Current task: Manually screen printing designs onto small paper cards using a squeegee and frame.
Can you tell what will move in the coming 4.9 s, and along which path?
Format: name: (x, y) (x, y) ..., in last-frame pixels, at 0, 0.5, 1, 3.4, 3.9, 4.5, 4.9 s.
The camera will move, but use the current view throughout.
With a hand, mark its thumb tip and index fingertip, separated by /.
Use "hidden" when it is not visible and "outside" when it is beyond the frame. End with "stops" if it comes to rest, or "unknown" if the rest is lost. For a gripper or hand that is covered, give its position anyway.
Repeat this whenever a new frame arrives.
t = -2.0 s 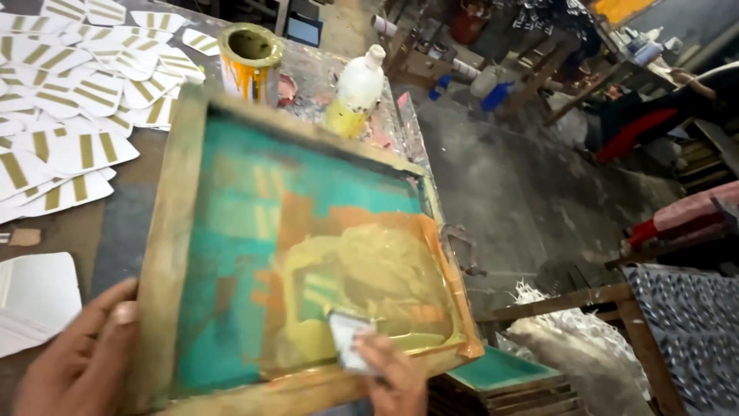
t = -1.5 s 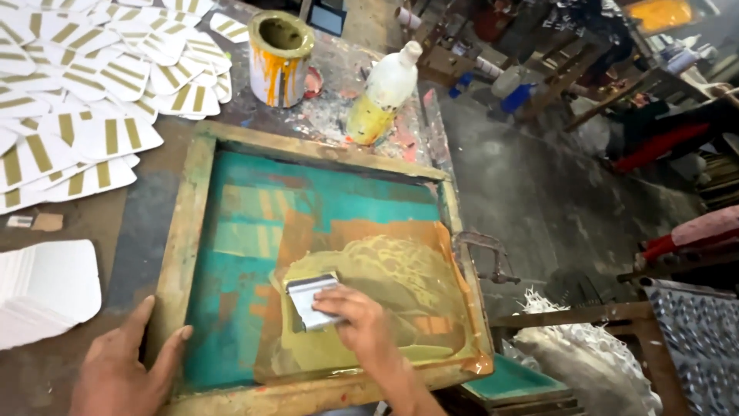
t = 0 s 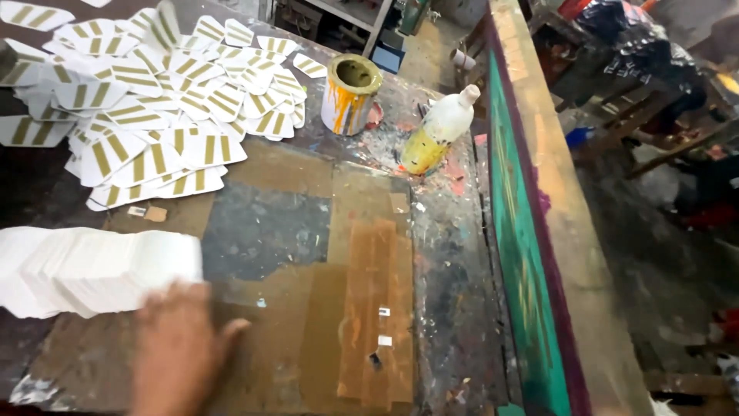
wooden screen printing frame with green mesh: hidden hidden hidden hidden hidden (420, 270) (363, 290)
small metal squeegee: hidden hidden hidden hidden hidden (481, 363) (378, 386)
small white paper card: (171, 263) (354, 306) (387, 317) hidden hidden hidden hidden
small white paper card: hidden (187, 260) (187, 260) (261, 286) (374, 312) hidden hidden
left hand: (250, 323)/(211, 283) (388, 370)/(373, 310) (380, 392)/(372, 318) (307, 359)/(282, 308) (390, 377)/(384, 317) (302, 330)/(315, 273) (242, 327)/(212, 290)

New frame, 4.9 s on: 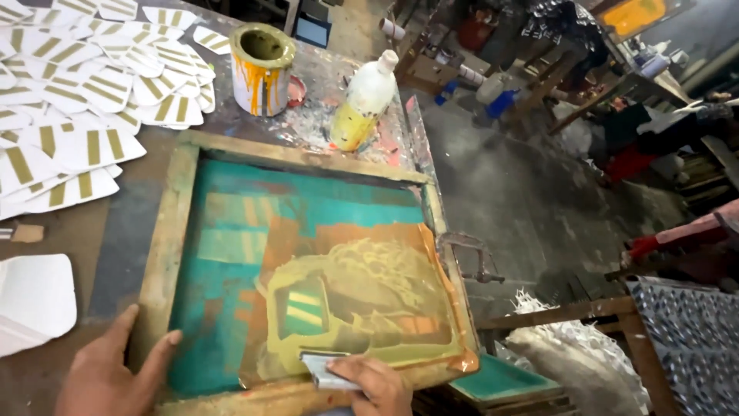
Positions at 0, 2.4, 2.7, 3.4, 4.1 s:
wooden screen printing frame with green mesh: (306, 275) hidden (430, 241) (301, 269) (299, 271)
small metal squeegee: (329, 370) hidden (509, 333) (440, 327) (358, 343)
small white paper card: (42, 295) (319, 290) (327, 304) hidden hidden
left hand: (171, 340)/(130, 306) (354, 358)/(339, 296) (344, 383)/(326, 310) (138, 311)/(141, 285) (143, 314)/(129, 290)

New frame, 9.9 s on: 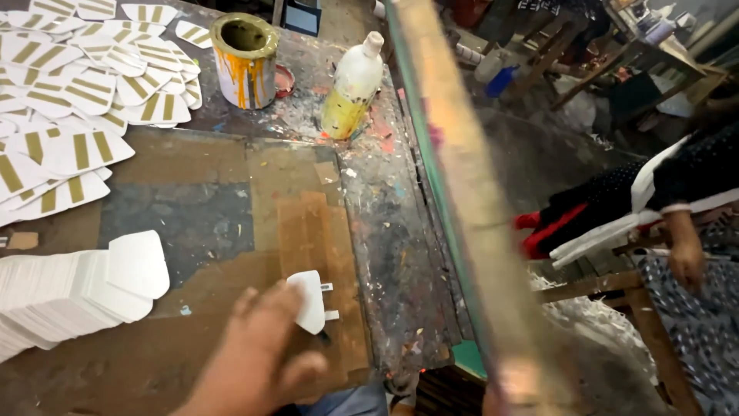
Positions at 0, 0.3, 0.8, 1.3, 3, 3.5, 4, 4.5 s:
wooden screen printing frame with green mesh: (468, 220) (281, 254) (303, 271) (295, 272) hidden hidden (420, 240) (294, 272)
small metal squeegee: hidden (407, 304) (348, 317) (308, 352) hidden hidden (501, 325) (342, 363)
small white paper card: (306, 300) hidden hidden hidden (7, 157) hidden hidden hidden
small white paper card: (139, 263) (139, 263) (139, 263) (139, 263) (119, 269) (276, 294) (307, 308) hidden
left hand: (315, 360)/(290, 289) (107, 367)/(104, 313) (176, 371)/(123, 336) (168, 368)/(114, 338) (142, 276)/(102, 251) (325, 358)/(297, 300) (314, 384)/(296, 313) (158, 355)/(119, 325)
right hand: (529, 373)/(538, 353) (424, 328)/(425, 302) (352, 327)/(363, 305) (334, 370)/(312, 347) unknown

